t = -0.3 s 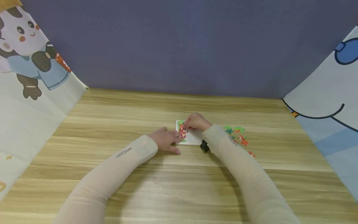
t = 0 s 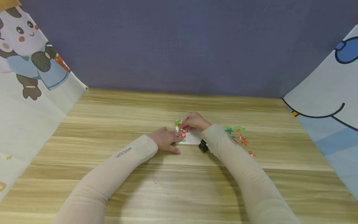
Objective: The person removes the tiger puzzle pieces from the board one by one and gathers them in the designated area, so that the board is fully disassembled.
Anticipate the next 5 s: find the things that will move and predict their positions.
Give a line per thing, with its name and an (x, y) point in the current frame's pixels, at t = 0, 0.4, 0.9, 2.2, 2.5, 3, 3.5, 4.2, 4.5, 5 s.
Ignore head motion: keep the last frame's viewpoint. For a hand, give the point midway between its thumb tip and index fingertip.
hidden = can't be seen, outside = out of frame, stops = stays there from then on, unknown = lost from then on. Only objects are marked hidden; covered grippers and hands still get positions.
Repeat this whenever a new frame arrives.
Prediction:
green and orange puzzle piece: (179, 123) (180, 125) (188, 122) (210, 123) (217, 124) (225, 125) (237, 124) (249, 124) (251, 126) (252, 128)
right hand: (183, 127) (184, 126) (189, 122) (212, 121) (220, 122) (227, 122) (240, 122) (254, 122) (257, 124) (256, 126)

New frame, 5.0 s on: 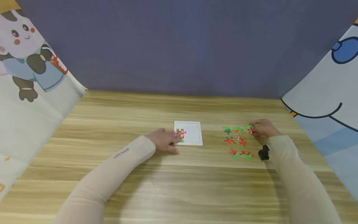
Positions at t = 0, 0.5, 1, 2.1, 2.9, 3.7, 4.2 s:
left hand: (182, 146) (184, 141) (183, 132) (182, 131) unknown
right hand: (254, 127) (248, 122) (225, 119) (187, 130) stops

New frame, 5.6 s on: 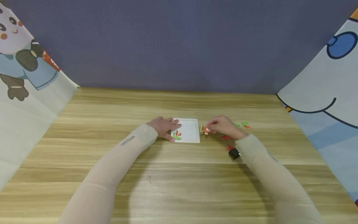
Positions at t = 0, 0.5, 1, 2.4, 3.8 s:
orange and white puzzle piece: (205, 130) (220, 132) (233, 134) (249, 135) (250, 137)
right hand: (209, 128) (225, 130) (238, 132) (255, 135) unknown

